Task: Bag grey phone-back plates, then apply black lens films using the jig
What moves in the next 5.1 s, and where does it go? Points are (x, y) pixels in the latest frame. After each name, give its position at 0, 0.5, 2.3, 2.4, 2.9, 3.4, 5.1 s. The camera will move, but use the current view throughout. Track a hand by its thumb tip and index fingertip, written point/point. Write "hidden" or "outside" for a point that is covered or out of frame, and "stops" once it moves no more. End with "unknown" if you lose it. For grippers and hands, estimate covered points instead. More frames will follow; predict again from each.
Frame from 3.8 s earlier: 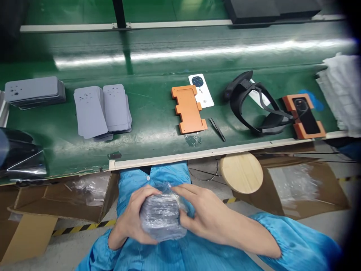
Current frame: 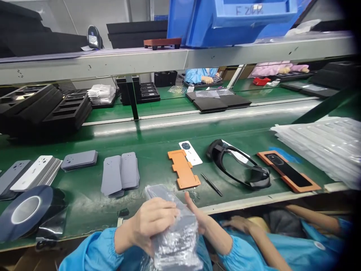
stack of plastic-sleeved grey plates: (172, 226) (168, 216) (92, 184) (92, 184) (84, 185) stops
clear plastic bag: (172, 260) (150, 252) (141, 232) (141, 233) (136, 230) (128, 267) hidden
black tweezers: (212, 184) (212, 184) (212, 184) (212, 184) (212, 184) (212, 184) (185, 160)
left hand: outside/(181, 226) (152, 233)/(160, 207) (84, 173)/(86, 180) (84, 173)/(85, 181) (66, 198)/(58, 189) outside/(128, 242) (152, 174)/(157, 172)
right hand: (181, 192)/(163, 210) (168, 201)/(162, 202) (141, 211)/(143, 208) (141, 211)/(143, 208) (142, 204)/(143, 201) (128, 236)/(127, 237) (184, 161)/(185, 164)

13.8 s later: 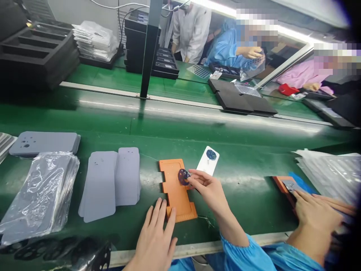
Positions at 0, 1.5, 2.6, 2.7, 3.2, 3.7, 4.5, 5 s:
round black lens film: (184, 177) (165, 196) (168, 192) stops
left hand: (177, 233)/(176, 209) (163, 199)/(162, 198) (160, 196)/(159, 195) (160, 196)/(159, 194) (160, 196)/(159, 194) (160, 197)/(159, 196) (161, 199)/(166, 189) (164, 234)/(171, 222)
right hand: (188, 177)/(187, 172) (179, 196)/(174, 189) (176, 188)/(172, 185) (176, 188)/(172, 185) (178, 188)/(173, 185) (178, 186)/(173, 185) (180, 189)/(171, 185) (184, 189)/(174, 183)

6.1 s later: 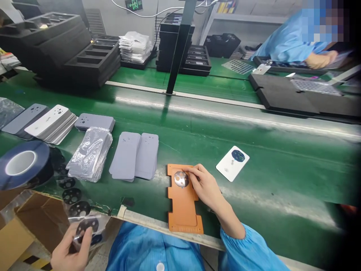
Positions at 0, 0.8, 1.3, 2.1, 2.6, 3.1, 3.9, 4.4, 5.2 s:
strip of black lens films: (76, 205) (109, 184) stops
grey and white phone-back plate: (147, 155) (148, 155) (147, 156) (174, 195) (190, 197) (187, 196) hidden hidden (179, 183)
left hand: (90, 228)/(86, 231) (154, 204)/(158, 193) (162, 195)/(167, 198) (171, 198)/(170, 205) (176, 236)/(181, 216) (173, 226)/(182, 220) unknown
right hand: (191, 173)/(182, 171) (150, 176)/(146, 164) (205, 185)/(202, 179) (181, 178)/(183, 155) (198, 183)/(192, 171) (190, 184)/(185, 169) unknown

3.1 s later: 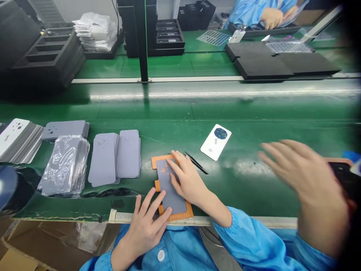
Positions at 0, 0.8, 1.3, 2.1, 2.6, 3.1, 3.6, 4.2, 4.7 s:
strip of black lens films: (102, 193) (102, 193) (102, 193) (102, 193) (102, 193) (102, 193) (102, 193) (102, 193) (95, 196)
round black lens film: hidden hidden hidden hidden (178, 127) (180, 128) (165, 97) (162, 92) (162, 92)
grey and white phone-back plate: (171, 187) hidden hidden (154, 180) (185, 138) (186, 137) (166, 105) (162, 99) (162, 99)

